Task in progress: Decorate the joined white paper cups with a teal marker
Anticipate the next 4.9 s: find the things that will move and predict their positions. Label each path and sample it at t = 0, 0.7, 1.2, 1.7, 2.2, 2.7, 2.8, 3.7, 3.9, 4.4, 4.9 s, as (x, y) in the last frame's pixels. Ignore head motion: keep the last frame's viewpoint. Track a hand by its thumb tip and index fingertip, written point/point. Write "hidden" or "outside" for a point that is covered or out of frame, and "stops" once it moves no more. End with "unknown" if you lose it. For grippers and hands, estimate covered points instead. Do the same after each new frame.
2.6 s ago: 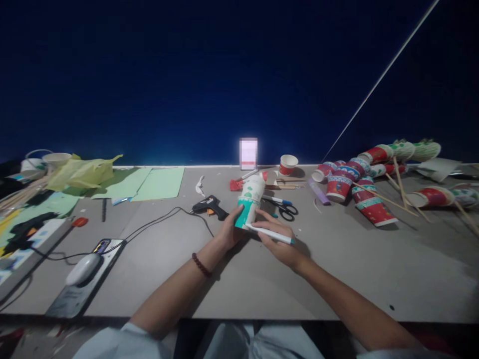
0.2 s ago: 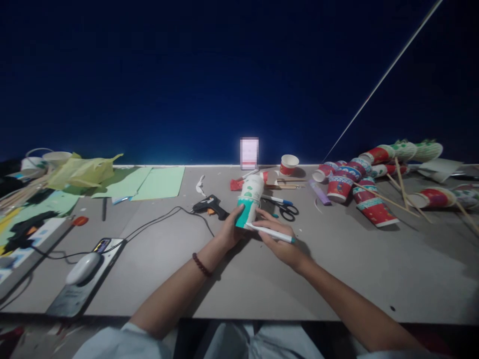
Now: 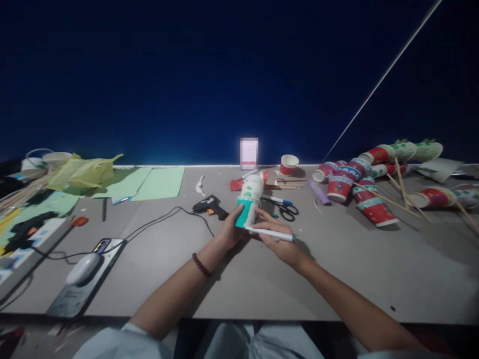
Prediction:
joined white paper cups with teal decoration: (249, 199) (249, 199) (249, 199) (249, 200) (249, 200) (249, 199) (249, 200) (252, 199) (252, 199) (252, 196) (260, 185)
white marker with teal end: (270, 232) (271, 232) (271, 231) (271, 232) (271, 233) (271, 233) (271, 232) (280, 224) (284, 220) (291, 225) (300, 184)
left hand: (244, 205)/(253, 208) (243, 205)/(254, 208) (243, 204)/(253, 207) (243, 204)/(253, 207) (243, 204)/(252, 206) (242, 204)/(253, 206) (242, 204)/(253, 206) (239, 201)/(250, 203) (239, 201)/(252, 204) (238, 199)/(253, 201) (247, 182)/(263, 183)
right hand: (259, 233)/(251, 230) (259, 231)/(251, 227) (260, 231)/(251, 227) (259, 231)/(251, 228) (259, 233)/(251, 230) (259, 232)/(252, 230) (259, 232)/(251, 229) (272, 220)/(269, 211) (277, 216)/(275, 205) (280, 217)/(272, 210) (282, 171)/(279, 177)

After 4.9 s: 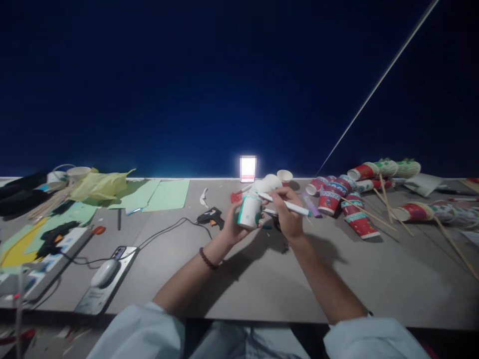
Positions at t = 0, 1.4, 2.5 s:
left hand: (245, 199)/(259, 200) (247, 195)/(249, 189) (247, 194)/(250, 190)

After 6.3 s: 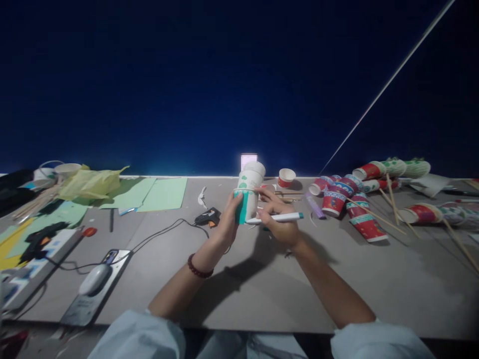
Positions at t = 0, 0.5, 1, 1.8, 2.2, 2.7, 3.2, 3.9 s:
joined white paper cups with teal decoration: (249, 192) (249, 193) (249, 192) (249, 192) (249, 192) (250, 193) (254, 197) (257, 201)
white marker with teal end: (275, 218) (275, 218) (274, 219) (276, 216) (275, 218) (281, 213) (285, 208) (278, 205)
left hand: (243, 193)/(246, 189) (243, 193)/(246, 189) (241, 192)/(245, 188) (242, 192)/(245, 189) (241, 192)/(246, 189) (243, 193)/(247, 190) (247, 195)/(250, 193) (246, 198)/(254, 199)
right hand: (257, 210)/(259, 223) (258, 208)/(258, 220) (256, 211)/(256, 224) (259, 207)/(258, 219) (259, 209)/(259, 222) (265, 203)/(264, 215) (270, 197)/(269, 203) (268, 196)/(266, 202)

